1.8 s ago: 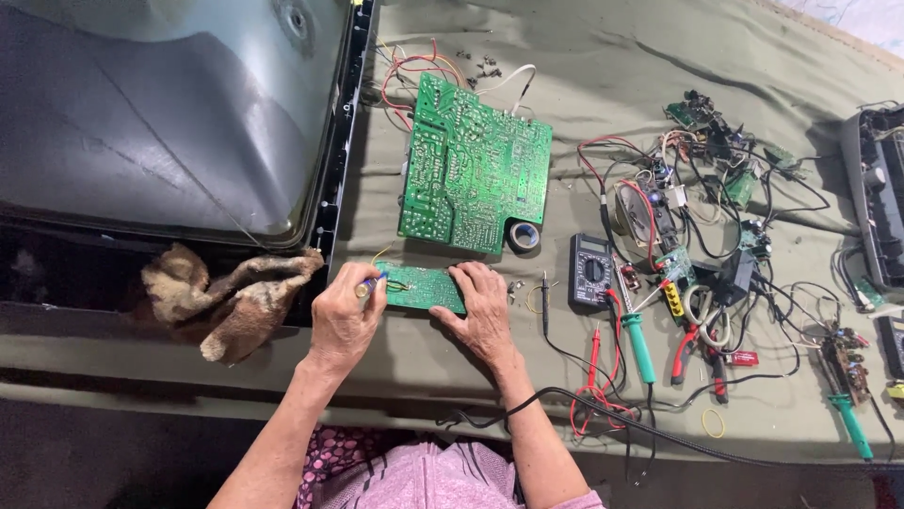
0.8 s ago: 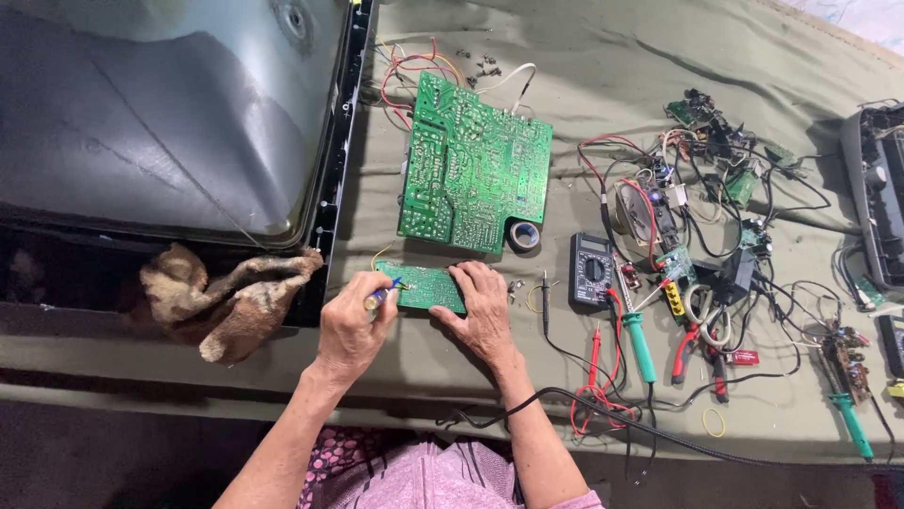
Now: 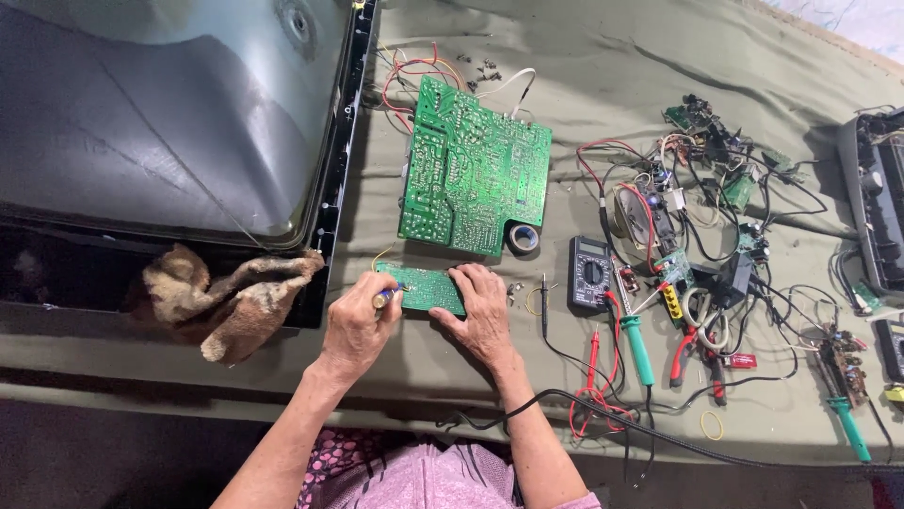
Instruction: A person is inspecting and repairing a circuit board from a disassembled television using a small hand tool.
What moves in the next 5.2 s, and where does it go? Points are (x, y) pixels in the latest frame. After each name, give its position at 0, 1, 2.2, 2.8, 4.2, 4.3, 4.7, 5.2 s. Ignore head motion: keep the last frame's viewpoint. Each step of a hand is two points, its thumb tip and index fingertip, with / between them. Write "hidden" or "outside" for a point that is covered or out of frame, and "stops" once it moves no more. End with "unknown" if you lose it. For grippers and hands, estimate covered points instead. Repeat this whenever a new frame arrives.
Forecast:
blue-handled hand tool: (386, 296) (450, 358) (388, 338) stops
small narrow green circuit board: (427, 290) (409, 318) (427, 294) stops
left hand: (398, 292)/(394, 290) (459, 356)/(460, 341) (394, 336)/(397, 328) stops
right hand: (430, 312)/(452, 271) (466, 386)/(461, 327) (421, 319)/(449, 274) stops

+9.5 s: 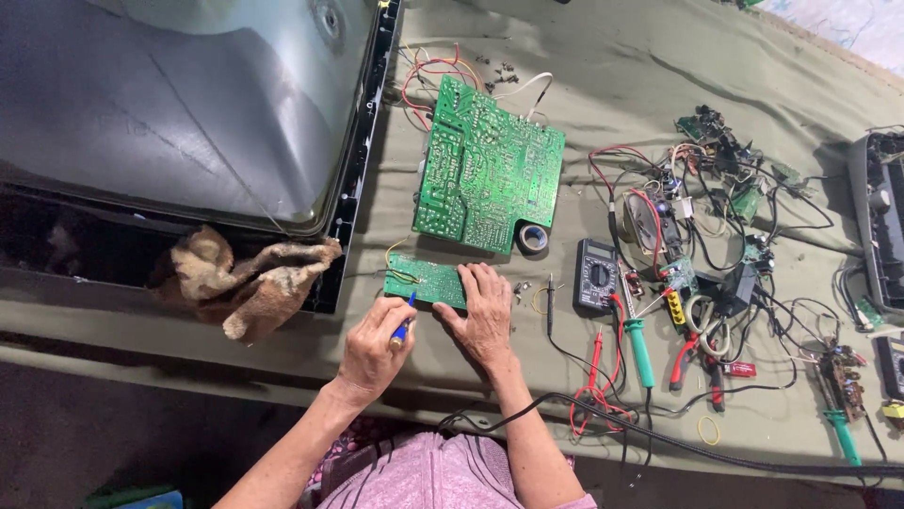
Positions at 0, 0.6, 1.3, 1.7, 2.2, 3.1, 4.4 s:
blue-handled hand tool: (404, 322) (406, 317) (404, 313) (410, 322) (411, 321) (431, 330) (501, 307)
left hand: (412, 321)/(415, 314) (413, 317)/(416, 310) (412, 311)/(414, 305) (419, 320)/(422, 313) (421, 320)/(421, 314) (440, 326)/(435, 321) (419, 298)/(404, 262)
right hand: (433, 306)/(460, 268) (432, 305)/(461, 267) (433, 304)/(460, 267) (433, 305)/(460, 266) (433, 304)/(460, 266) (413, 350)/(429, 308) (507, 304)/(506, 299)

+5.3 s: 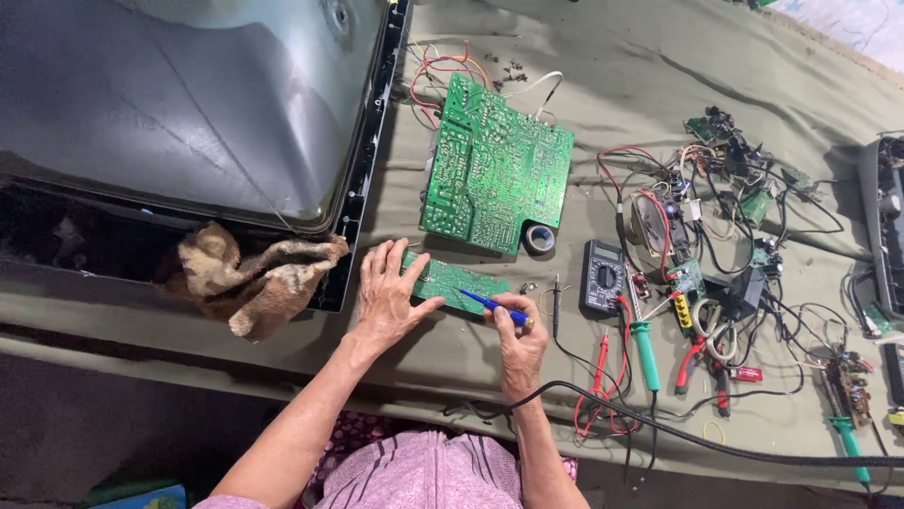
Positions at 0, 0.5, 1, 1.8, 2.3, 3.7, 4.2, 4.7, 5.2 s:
blue-handled hand tool: (497, 308) (489, 305) (488, 303) (486, 299) (492, 299) (486, 296) (486, 296) (476, 290) (478, 294)
right hand: (499, 305)/(501, 301) (493, 304)/(493, 300) (492, 301)/(489, 295) (490, 296)/(488, 292) (497, 297)/(495, 290) (488, 290)/(485, 286) (489, 293)/(485, 289) (481, 289)/(478, 284) (482, 292)/(478, 285)

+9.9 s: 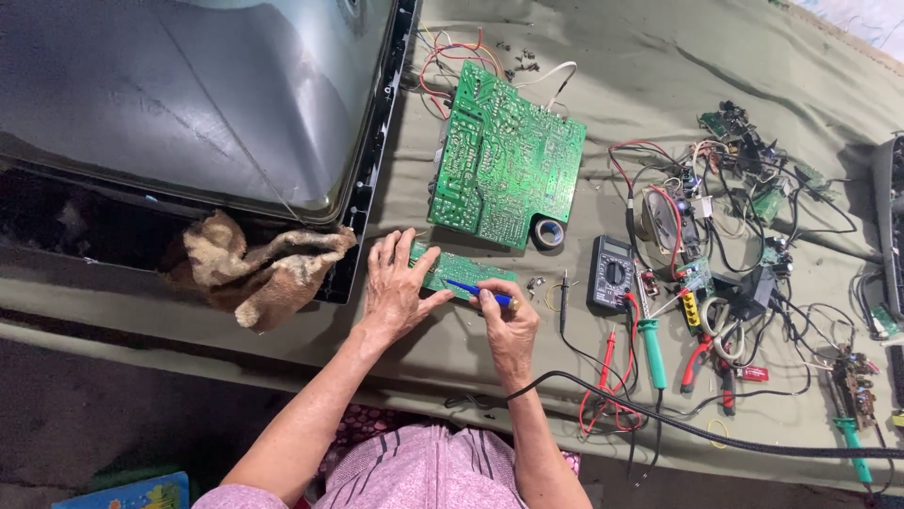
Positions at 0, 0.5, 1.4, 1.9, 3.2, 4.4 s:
right hand: (485, 289)/(481, 284) (489, 291)/(486, 286) (487, 289)/(483, 286) (493, 288)/(490, 285) stops

